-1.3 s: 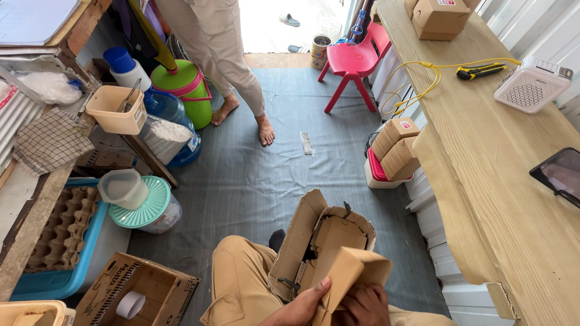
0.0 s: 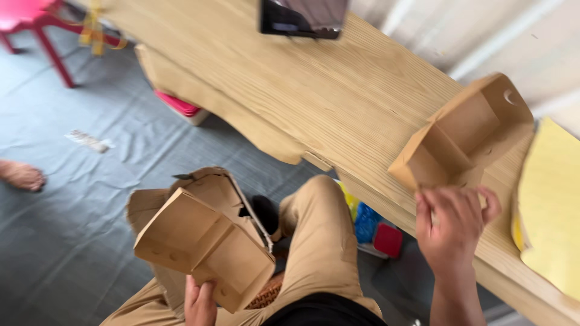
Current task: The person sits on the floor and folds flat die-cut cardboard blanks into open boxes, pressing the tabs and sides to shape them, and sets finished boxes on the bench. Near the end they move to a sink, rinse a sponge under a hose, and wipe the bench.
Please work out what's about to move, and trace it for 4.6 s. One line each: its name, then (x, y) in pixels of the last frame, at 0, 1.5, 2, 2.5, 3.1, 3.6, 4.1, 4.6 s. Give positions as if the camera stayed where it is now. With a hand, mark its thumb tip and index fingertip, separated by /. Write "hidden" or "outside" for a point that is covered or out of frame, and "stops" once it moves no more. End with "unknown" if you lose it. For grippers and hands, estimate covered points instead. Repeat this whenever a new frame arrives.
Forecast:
folded brown cardboard clamshell box: (207, 249) (194, 271) (195, 284) (198, 272) (207, 273) (217, 247) (247, 233) (258, 256)
folded brown cardboard clamshell box: (462, 140) (186, 212) (207, 229) (219, 216) (210, 206) (196, 194) (225, 202) (232, 228)
left hand: (211, 276)/(205, 256) (206, 270)/(196, 259) (207, 282)/(203, 272) (203, 273)/(204, 269) (219, 285)/(210, 272) (194, 264)/(198, 246) (215, 267)/(205, 242) (208, 317)/(187, 263)
right hand: (419, 193)/(424, 197) (260, 283)/(235, 227) (256, 296)/(227, 247) (267, 268)/(237, 253) (245, 279)/(242, 223) (257, 257)/(243, 226) (274, 216)/(270, 183) (270, 213)/(263, 188)

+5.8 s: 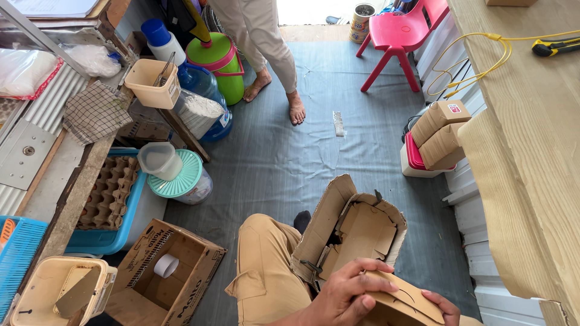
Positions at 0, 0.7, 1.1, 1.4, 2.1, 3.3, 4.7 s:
folded brown cardboard clamshell box: (394, 308) (395, 310) (411, 315) (401, 307) (398, 309) outside outside
folded brown cardboard clamshell box: (408, 290) hidden hidden hidden (402, 285) outside outside
die-cut cardboard box blank: (361, 235) (361, 235) (361, 235) (361, 235) (361, 235) (361, 235) (363, 258)
left hand: (371, 302)/(393, 285) (369, 288)/(386, 283) (384, 305)/(397, 267) (369, 283)/(391, 263) (332, 313)/(356, 276) outside (345, 267)/(340, 265)
right hand: (425, 290)/(418, 278) (438, 324)/(420, 291) outside/(435, 285) (455, 325)/(432, 280) (424, 306)/(434, 290) (405, 285)/(396, 272) (372, 292)/(369, 287)

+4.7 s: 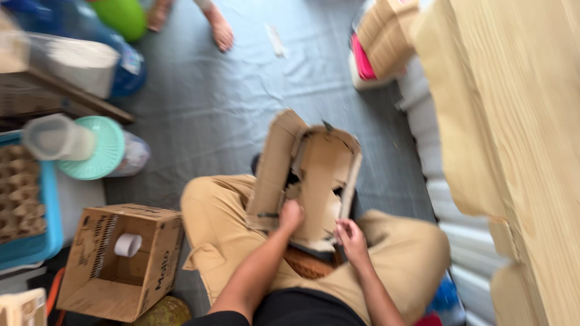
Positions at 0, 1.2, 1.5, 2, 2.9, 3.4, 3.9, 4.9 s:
die-cut cardboard box blank: (322, 186) (324, 179) (321, 181) (328, 187) (306, 167) (321, 175) (324, 188) (343, 190)
left hand: (306, 200)/(301, 199) (335, 222)/(328, 192) (321, 208)/(320, 193) (311, 201)/(300, 178) (298, 206)/(304, 209) (310, 223)/(314, 216) (307, 222)/(304, 217) (320, 218)/(322, 212)
right hand: (333, 218)/(331, 213) (326, 202)/(319, 203) (320, 208)/(317, 206) (353, 205)/(347, 202) (348, 223)/(337, 216) (345, 225)/(334, 230) (302, 241)/(317, 224) (310, 221)/(314, 200)

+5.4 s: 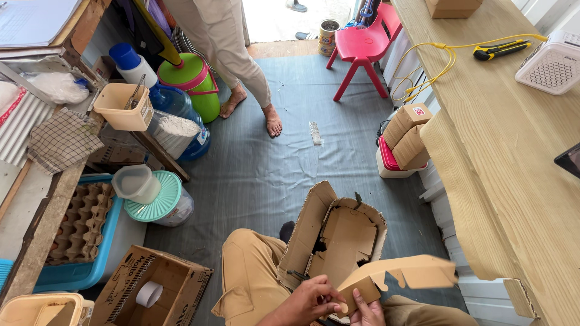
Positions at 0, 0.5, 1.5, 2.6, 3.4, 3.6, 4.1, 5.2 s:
die-cut cardboard box blank: (385, 276) (387, 277) (389, 282) (408, 285) (389, 287) (379, 272) (339, 288) (342, 309)
left hand: (340, 309)/(339, 302) (338, 294)/(327, 287) (343, 290)/(333, 286) (350, 295)/(341, 287) (332, 301)/(347, 279) (346, 309)/(348, 277) outside/(336, 324) outside
right hand: (355, 284)/(359, 270) (354, 287)/(353, 275) (359, 289)/(357, 277) (367, 292)/(367, 277) (354, 294)/(349, 278) (354, 306)/(354, 281) outside outside

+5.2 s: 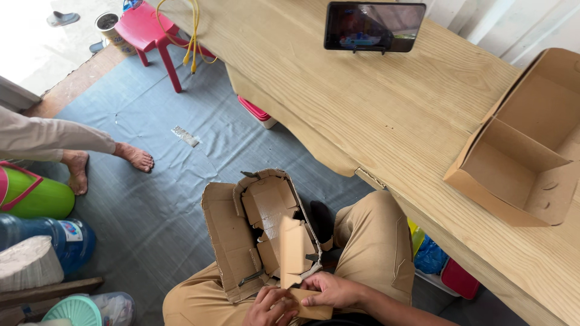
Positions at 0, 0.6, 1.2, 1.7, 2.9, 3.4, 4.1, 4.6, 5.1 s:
die-cut cardboard box blank: (295, 267) (298, 267) (293, 259) (298, 255) (317, 280) (322, 278) (321, 279) (273, 252) (283, 248)
left hand: (296, 313)/(293, 303) (302, 312)/(299, 299) (314, 300)/(267, 260) (251, 278)/(271, 265) (287, 307)/(273, 289) (293, 308)/(278, 289) (293, 302)/(277, 287) (288, 293)/(280, 281) (275, 275)/(266, 275)
right hand: (303, 304)/(301, 300) (307, 302)/(302, 296) (289, 263)/(279, 263) (293, 317)/(287, 305) (296, 307)/(294, 308) (296, 310)/(292, 311) (291, 305)/(298, 310) (293, 252)/(282, 249) (292, 265)/(282, 258)

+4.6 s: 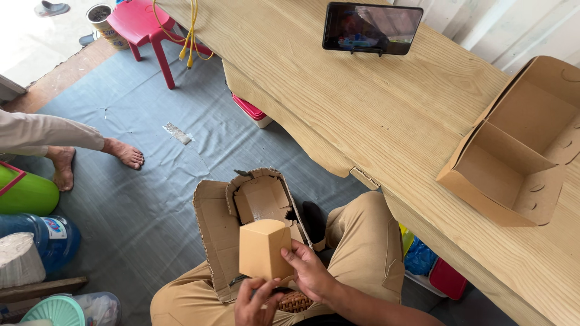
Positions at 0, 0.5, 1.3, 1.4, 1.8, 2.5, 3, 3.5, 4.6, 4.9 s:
die-cut cardboard box blank: (266, 252) (275, 248) (281, 238) (283, 237) (289, 234) (280, 236) (275, 247) (299, 251) (281, 248) (278, 245)
left hand: (279, 293)/(272, 280) (267, 275)/(258, 274) (269, 266)/(261, 269) (270, 265)/(263, 268) (273, 259)/(265, 262) (280, 277)/(244, 245) (274, 280)/(237, 235) (279, 287)/(276, 252) (271, 271)/(263, 261) (278, 279)/(263, 256)
right hand: (285, 252)/(275, 248) (284, 264)/(274, 258) (294, 255)/(286, 251) (297, 253)/(289, 247) (301, 242)/(294, 231) (303, 244)/(294, 230) (297, 258)/(286, 242) (291, 283)/(285, 274) (297, 253)/(286, 266) (299, 246)/(291, 261)

